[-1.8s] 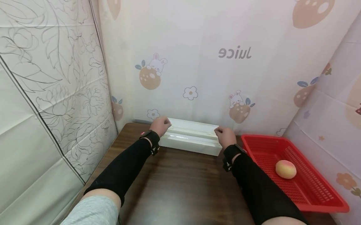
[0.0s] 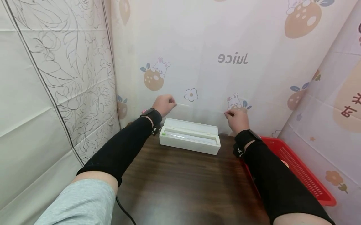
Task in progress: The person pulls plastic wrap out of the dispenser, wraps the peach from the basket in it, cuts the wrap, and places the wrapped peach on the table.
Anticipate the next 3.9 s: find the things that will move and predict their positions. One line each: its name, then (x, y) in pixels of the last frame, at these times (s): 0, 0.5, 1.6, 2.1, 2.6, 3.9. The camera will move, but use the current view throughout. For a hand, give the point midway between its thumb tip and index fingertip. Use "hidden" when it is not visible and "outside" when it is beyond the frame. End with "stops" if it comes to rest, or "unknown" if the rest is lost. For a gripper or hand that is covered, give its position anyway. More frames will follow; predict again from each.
sheet of clear plastic wrap: (196, 122) (197, 119) (200, 112) (202, 109) (204, 104) (211, 157)
left hand: (181, 104) (182, 96) (186, 80) (188, 73) (192, 65) (192, 175)
right hand: (231, 114) (236, 107) (245, 93) (250, 87) (257, 80) (269, 168)

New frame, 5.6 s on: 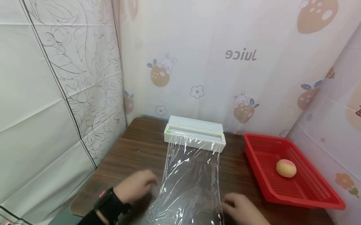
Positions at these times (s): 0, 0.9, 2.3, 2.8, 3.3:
left hand: (161, 186) (172, 132) (173, 130) stops

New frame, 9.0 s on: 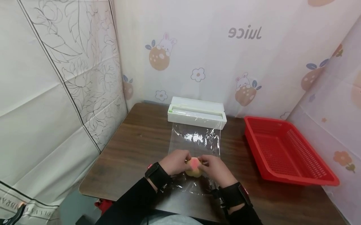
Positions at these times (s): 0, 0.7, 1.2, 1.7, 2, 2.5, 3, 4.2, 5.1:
yellow-pink peach: (194, 167) (193, 167) (193, 167) (193, 167) (193, 167) (193, 167) (193, 167) (193, 164) (193, 156)
sheet of clear plastic wrap: (195, 153) (194, 155) (194, 155) (194, 156) (195, 155) (194, 154) (196, 150) (201, 143) (198, 137)
left hand: (196, 167) (166, 189) (167, 184) (170, 183) (170, 179) (171, 176) (178, 162) (206, 161) (197, 152)
right hand: (204, 164) (222, 205) (222, 199) (224, 197) (225, 194) (225, 189) (227, 176) (200, 172) (200, 157)

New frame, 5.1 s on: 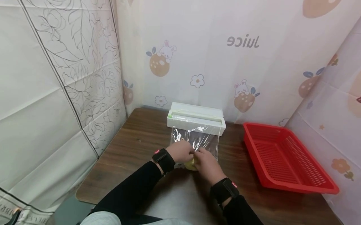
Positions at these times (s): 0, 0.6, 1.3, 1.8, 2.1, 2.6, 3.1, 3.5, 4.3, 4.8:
yellow-pink peach: (192, 162) (193, 158) (194, 155) (196, 152) (197, 151) (196, 147) (197, 144) (196, 143) (197, 140) (196, 138)
sheet of clear plastic wrap: (196, 142) (195, 140) (196, 138) (196, 137) (197, 136) (198, 135) (200, 134) (197, 134) (198, 132) (200, 130)
left hand: (195, 157) (198, 155) (198, 151) (199, 156) (200, 155) (198, 152) (201, 146) (199, 147) (200, 140) (199, 139)
right hand: (199, 163) (198, 156) (200, 151) (200, 147) (202, 145) (202, 147) (202, 145) (199, 143) (200, 140) (201, 140)

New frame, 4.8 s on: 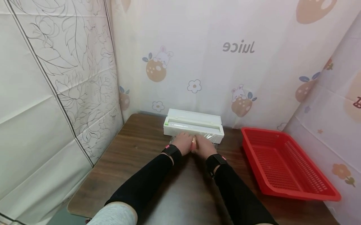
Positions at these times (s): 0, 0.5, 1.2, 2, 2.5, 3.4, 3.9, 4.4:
yellow-pink peach: (194, 143) (193, 145) (195, 147) (194, 145) (194, 143) (194, 143) (193, 143) (191, 150)
right hand: (199, 146) (196, 144) (199, 150) (200, 145) (201, 142) (201, 141) (204, 141) (205, 142)

